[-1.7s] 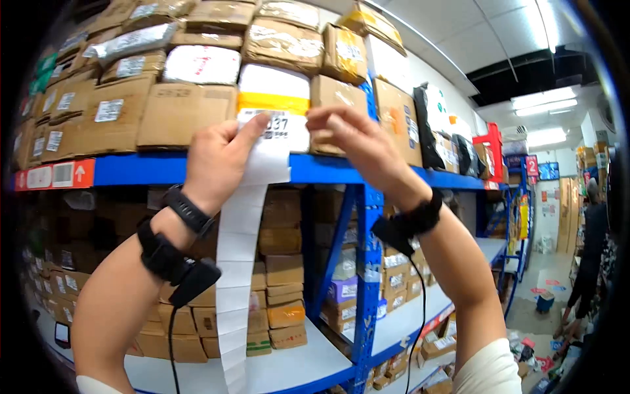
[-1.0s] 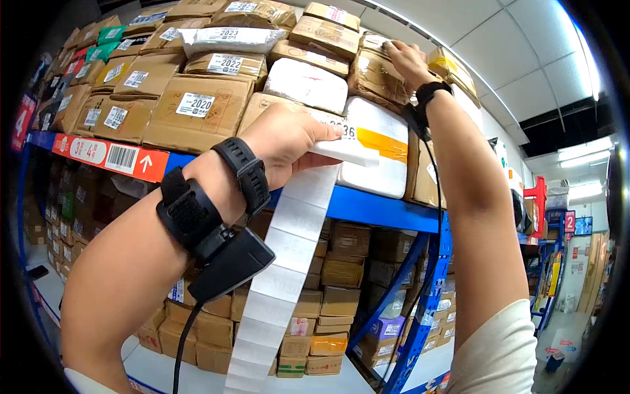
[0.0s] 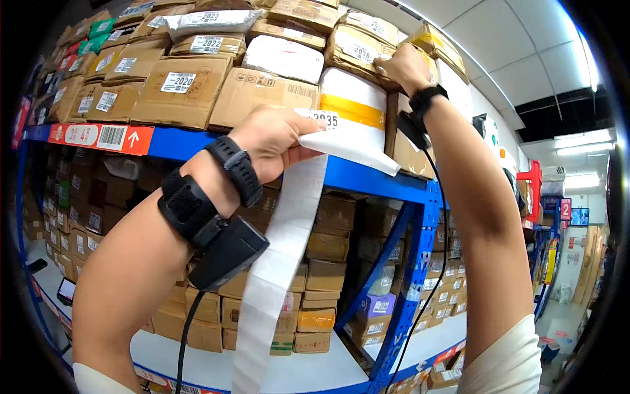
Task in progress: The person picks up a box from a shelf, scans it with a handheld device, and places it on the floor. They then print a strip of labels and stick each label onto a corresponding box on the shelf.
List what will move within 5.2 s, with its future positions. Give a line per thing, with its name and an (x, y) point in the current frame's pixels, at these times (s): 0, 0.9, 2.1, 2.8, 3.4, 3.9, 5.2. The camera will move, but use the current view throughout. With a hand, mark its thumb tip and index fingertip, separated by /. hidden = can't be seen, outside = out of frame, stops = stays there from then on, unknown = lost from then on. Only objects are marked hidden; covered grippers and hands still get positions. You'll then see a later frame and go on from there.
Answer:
long white label strip: (285, 236) (263, 256) (179, 191) (162, 165) (158, 161) (174, 194) (178, 216)
white label 2035: (321, 120) (352, 107) hidden (352, 108) stops
white label 2034: hidden (290, 160) (259, 32) outside stops
white label 2033: hidden hidden hidden (234, 64) (234, 43) (226, 69) (304, 9)
left hand: (326, 114)/(326, 122) (290, 154)/(293, 152) (236, 23)/(234, 78) (210, 45)/(215, 51) (204, 32)/(212, 40) (203, 64)/(209, 75) (202, 87)/(213, 112)
right hand: (364, 56)/(385, 63) (365, 107)/(389, 108) (281, 22)/(269, 27) outside (212, 48)/(217, 53) (210, 62)/(221, 56) (280, 18)/(298, 28)

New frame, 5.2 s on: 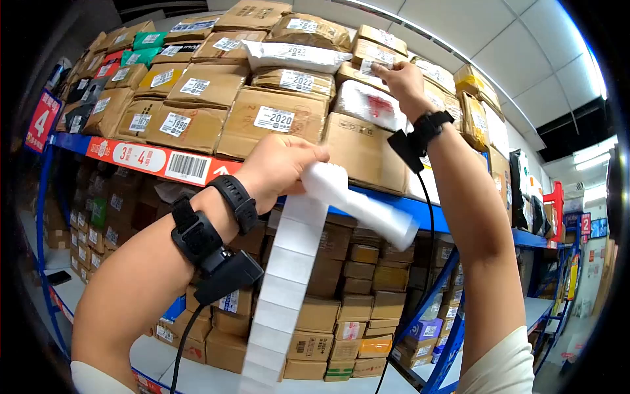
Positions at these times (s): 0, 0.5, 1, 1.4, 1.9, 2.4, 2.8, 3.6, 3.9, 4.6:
long white label strip: (290, 261) (279, 273) (277, 282) (281, 283) (253, 302) (255, 317) (156, 267) (84, 176) (85, 195) (77, 179)
white label 2031: hidden (321, 164) (363, 91) (371, 103) (371, 103) (371, 103) (371, 103) hidden hidden hidden
white label 2030: hidden hidden hidden (333, 183) (359, 139) (370, 149) (370, 149) hidden hidden hidden
white label 2029: hidden hidden hidden hidden hidden (284, 230) (169, 166) (239, 16) (188, 20) hidden
white label 2028: hidden hidden hidden hidden hidden hidden hidden (103, 115) (105, 127) (183, 23)
left hand: (325, 134)/(324, 157) (319, 149)/(323, 158) (314, 136)/(322, 172) (329, 172)/(335, 176) (297, 161)/(306, 206) (279, 213)/(285, 216) (186, 158)/(191, 167) (100, 116)/(109, 116) (102, 122)/(110, 123) (87, 108)/(97, 117)
right hand: (368, 65)/(383, 77) (359, 85)/(367, 90) (356, 86)/(375, 96) (359, 141)/(361, 153) (357, 138)/(377, 142) (357, 201)/(351, 180) (190, 188)/(188, 163) (233, 10)/(248, 8) (169, 43)/(183, 44) (178, 21)/(193, 23)

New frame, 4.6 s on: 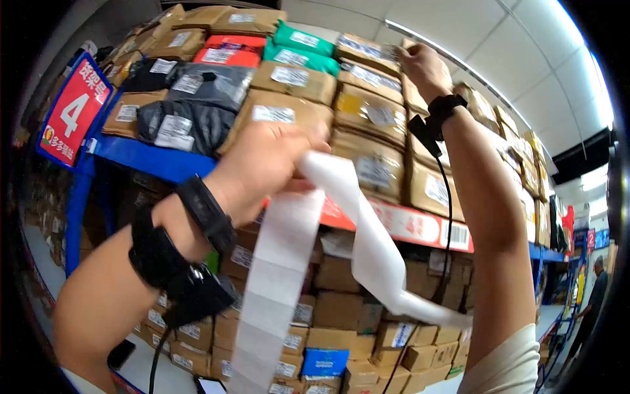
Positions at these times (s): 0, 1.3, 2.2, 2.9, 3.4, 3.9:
long white label strip: (279, 261) (101, 205) (94, 210) (92, 210) (93, 281) outside
white label 2027: hidden (129, 97) (204, 10) (200, 20) (118, 27) hidden
white label 2369: hidden hidden (115, 141) (117, 139) (103, 236) outside
left hand: (324, 126)/(324, 148) (122, 93)/(128, 124) (111, 150)/(117, 123) (114, 145)/(119, 130) (109, 248)/(112, 234) outside
right hand: (392, 48)/(402, 57) (120, 100)/(131, 89) (187, 6)/(193, 7) (183, 27)/(198, 22) (96, 237)/(109, 206) outside

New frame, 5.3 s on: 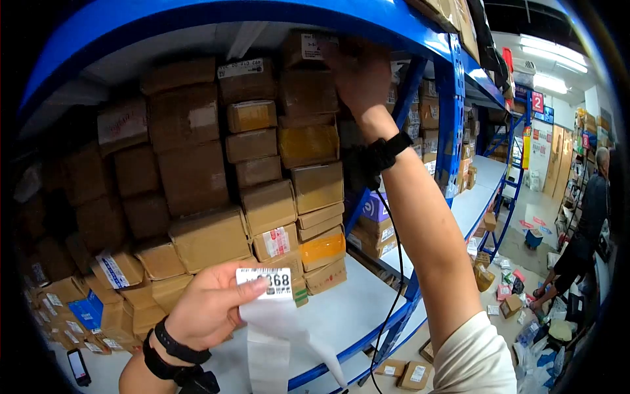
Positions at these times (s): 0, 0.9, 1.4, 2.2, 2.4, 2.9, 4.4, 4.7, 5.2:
long white label strip: (268, 340) (299, 320) (296, 309) (299, 314) (308, 315) (308, 306) (322, 337) stops
white label 2368: (266, 283) (309, 255) (299, 227) (323, 132) (314, 89) (315, 96) stops
white label 2367: hidden hidden hidden hidden (298, 246) (304, 214) (315, 146) stops
white label 2365: hidden hidden hidden hidden hidden hidden (314, 279) (324, 271) (326, 217)
left hand: (261, 278)/(275, 270) (302, 250)/(309, 243) (296, 229)/(297, 216) (287, 214)/(296, 249) (298, 233)/(295, 225) (306, 214)/(308, 220) (312, 275)/(316, 272) (320, 269)/(323, 265) (313, 258)/(314, 262)
right hand: (319, 45)/(343, 46) (342, 75)/(356, 64) (313, 227)/(308, 214) (323, 133)/(332, 119) (304, 86)/(321, 81) (326, 171)/(328, 168) (327, 180)/(347, 172) (330, 259)/(334, 252) (322, 216)/(335, 206)

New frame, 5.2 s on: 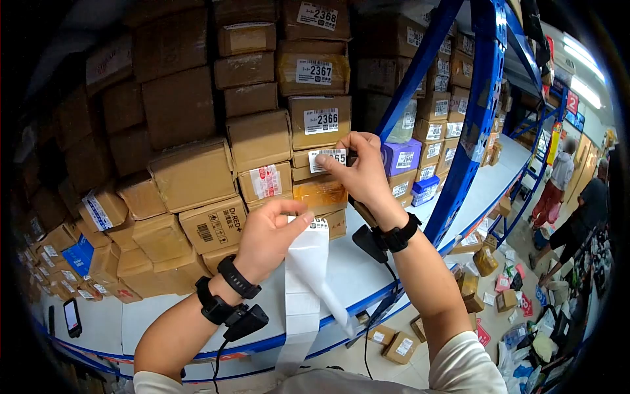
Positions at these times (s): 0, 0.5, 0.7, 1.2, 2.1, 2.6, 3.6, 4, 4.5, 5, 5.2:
long white label strip: (302, 295) (306, 289) (309, 291) (312, 290) (312, 288) (312, 286) (291, 296) (291, 299) (291, 291) stops
white label 2364: (315, 225) (323, 207) (328, 209) (328, 213) (328, 204) (327, 203) hidden hidden hidden hidden hidden
left hand: (304, 205)/(307, 210) (319, 201)/(294, 168) (325, 204)/(293, 168) (327, 207)/(303, 174) (325, 199)/(301, 173) (324, 196)/(301, 170) (295, 207)/(291, 165) stops
right hand: (323, 158)/(340, 148) (331, 151)/(351, 142) (339, 151)/(356, 139) (345, 156)/(347, 144) (330, 168)/(327, 153) (345, 162)/(337, 141) (341, 156)/(338, 138) (336, 151)/(343, 133) (334, 155)/(347, 128) (333, 150)/(345, 120) (333, 158)/(344, 131)

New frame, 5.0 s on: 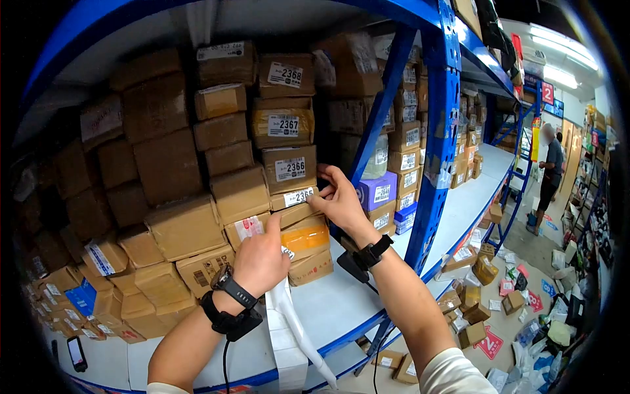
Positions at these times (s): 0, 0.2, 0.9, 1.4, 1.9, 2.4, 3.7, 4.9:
long white label strip: (283, 325) (283, 329) (284, 327) (291, 339) (295, 340) (288, 329) (299, 330) (300, 328)
white label 2364: hidden hidden (282, 257) (286, 289) (298, 289) (304, 250) (297, 209) (295, 209)
brown cardboard box numbered 2369: (349, 65) (349, 65) (333, 223) (347, 241) (335, 243) (335, 243) hidden hidden
left hand: (283, 252)/(274, 215) (280, 254)/(273, 216) (280, 257)/(275, 214) (281, 289)/(281, 262) (296, 290)/(301, 285) (296, 268)/(296, 286) (306, 265)/(277, 223) (301, 266)/(284, 233)
right hand: (309, 195)/(318, 165) (310, 203)/(318, 176) (333, 183)/(327, 171) (357, 265)/(362, 258) (309, 288)/(308, 272) (315, 241)/(319, 236) (290, 207)/(315, 190) (308, 212)/(320, 198)

